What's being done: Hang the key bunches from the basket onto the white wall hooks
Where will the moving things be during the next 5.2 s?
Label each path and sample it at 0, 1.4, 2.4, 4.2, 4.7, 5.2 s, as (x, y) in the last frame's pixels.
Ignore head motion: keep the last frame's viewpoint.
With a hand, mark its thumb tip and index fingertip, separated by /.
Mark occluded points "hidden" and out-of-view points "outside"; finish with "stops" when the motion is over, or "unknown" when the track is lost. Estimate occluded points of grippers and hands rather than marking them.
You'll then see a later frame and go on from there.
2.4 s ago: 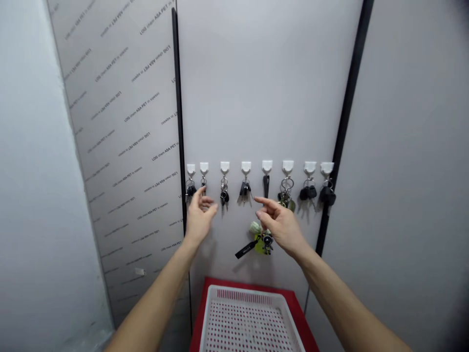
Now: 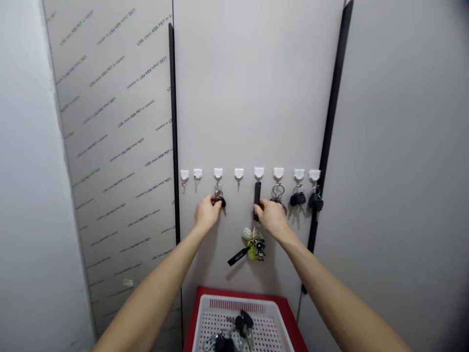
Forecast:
key bunch with black strap and green charms: (255, 238) (262, 342) stops
brass key bunch with metal rings: (278, 197) (278, 197) (268, 217) hidden (236, 351) outside
black keys on a ring: (315, 200) (315, 200) (315, 200) (319, 199) (284, 236) hidden
left hand: (220, 201)/(218, 200) (217, 271)/(222, 266) (263, 230)/(256, 206) unknown
right hand: (256, 205)/(256, 208) (266, 251)/(258, 245) (267, 207)/(258, 207) (315, 203)/(319, 197) (285, 235)/(280, 237) (260, 269)/(262, 285)

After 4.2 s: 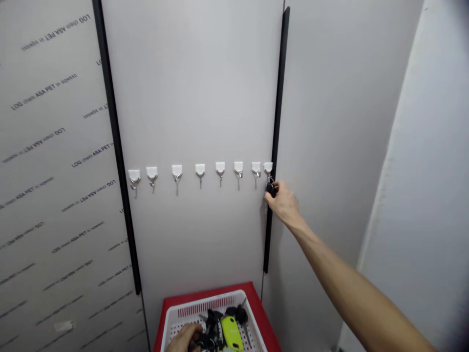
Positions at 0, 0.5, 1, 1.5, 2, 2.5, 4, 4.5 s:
black keys with metal clip: hidden hidden hidden hidden hidden hidden (215, 287) (263, 204)
black keys on a ring: (272, 188) (245, 227) hidden hidden hidden hidden hidden hidden
right hand: (269, 192)/(272, 186) (246, 226)/(242, 229) (224, 265)/(227, 280) (227, 189)/(227, 219) (213, 233)/(216, 262) (206, 335)/(213, 346) (214, 288)/(212, 295) (267, 195)/(264, 200)

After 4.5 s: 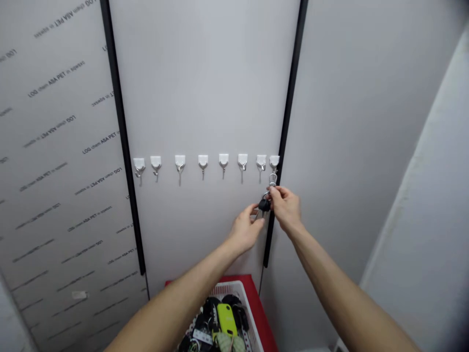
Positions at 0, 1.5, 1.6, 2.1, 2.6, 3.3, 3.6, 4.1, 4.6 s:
black keys on a ring: hidden hidden hidden hidden (213, 304) (203, 295) (205, 295) (209, 300) (225, 280)
left hand: (261, 222)/(260, 207) (206, 322)/(213, 308) (205, 322)/(210, 310) (208, 315)/(211, 298) (212, 311)/(218, 299) (198, 288)/(200, 292) (199, 289)/(200, 293) (206, 296)/(205, 294) (227, 289)/(228, 276)
right hand: (270, 189)/(266, 194) (231, 304)/(224, 303) (231, 304)/(224, 304) (232, 301)/(224, 299) (222, 301)/(212, 299) (233, 296)/(225, 302) (214, 302)/(212, 298) (213, 294)/(214, 299) (228, 271)/(228, 277)

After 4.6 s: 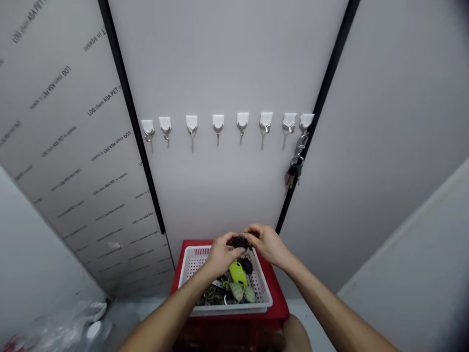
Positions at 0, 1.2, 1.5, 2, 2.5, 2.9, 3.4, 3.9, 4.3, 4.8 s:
key bunch with black strap and green charms: (238, 280) (238, 280) (238, 280) (234, 277) (229, 271) (225, 271) (235, 252) (252, 224) (268, 180) (257, 188)
black keys on a ring: (239, 242) (281, 150) stops
left hand: (242, 251)/(243, 240) (285, 161)/(284, 144) (247, 212)/(248, 202) (217, 276)/(220, 262) (216, 273)/(221, 262) (214, 264)/(219, 249) (234, 269)/(238, 264) (254, 225)/(257, 224) (269, 177)/(271, 176) (256, 191)/(257, 184)
right hand: (244, 235)/(244, 240) (295, 134)/(287, 132) (280, 174)/(272, 169) (235, 275)/(229, 267) (230, 273)/(227, 262) (223, 255)/(220, 260) (230, 226)/(228, 226) (257, 181)/(254, 185) (274, 126)/(273, 133) (267, 156)/(263, 154)

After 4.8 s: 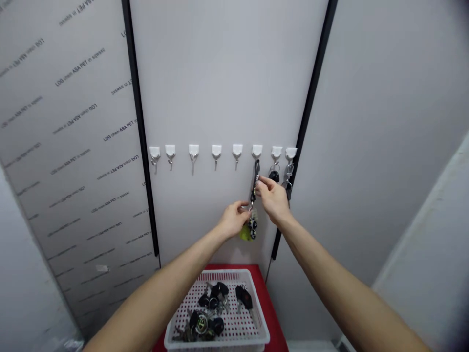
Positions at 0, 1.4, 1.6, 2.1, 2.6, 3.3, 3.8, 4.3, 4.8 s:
key bunch with black strap and green charms: (251, 210) (241, 210) stops
bunch of black-headed keys: (220, 290) (212, 297) (211, 297) (217, 276) (222, 221) (229, 189) (235, 168) (237, 172) (237, 172)
left hand: (250, 214)/(251, 207) (210, 304)/(215, 292) (210, 306)/(215, 291) (223, 286)/(225, 273) (222, 228)/(225, 218) (231, 196)/(235, 193) (230, 172)/(235, 171) (219, 245)/(224, 240) (217, 298)/(222, 294)
right hand: (258, 183)/(256, 180) (224, 299)/(217, 297) (225, 296)/(219, 297) (219, 264)/(221, 264) (230, 216)/(230, 213) (235, 182)/(235, 180) (240, 161)/(237, 158) (233, 234)/(228, 232) (238, 288)/(234, 287)

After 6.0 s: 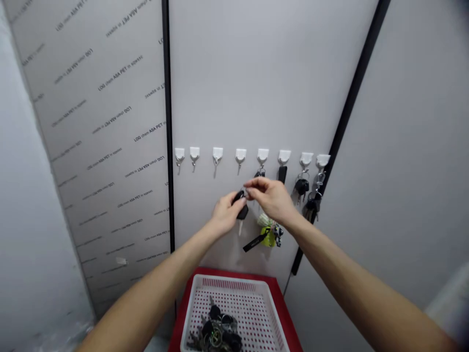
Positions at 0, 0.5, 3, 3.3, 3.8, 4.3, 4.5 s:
black keys with silver rings: (221, 317) (221, 317) (246, 221) (227, 184) (219, 177) stops
bunch of large black keys: (241, 205) (238, 181) (233, 182) stops
left hand: (243, 201)/(246, 203) (240, 175)/(239, 184) (235, 197)/(227, 199) (228, 165)/(224, 167) (221, 161)/(221, 163) (213, 195)/(213, 193) (220, 279)/(226, 274)
right hand: (249, 192)/(244, 189) (244, 169)/(237, 167) (238, 228)/(238, 208) (232, 189)/(227, 176) (227, 182)/(220, 171) (229, 214)/(221, 204) (232, 278)/(224, 278)

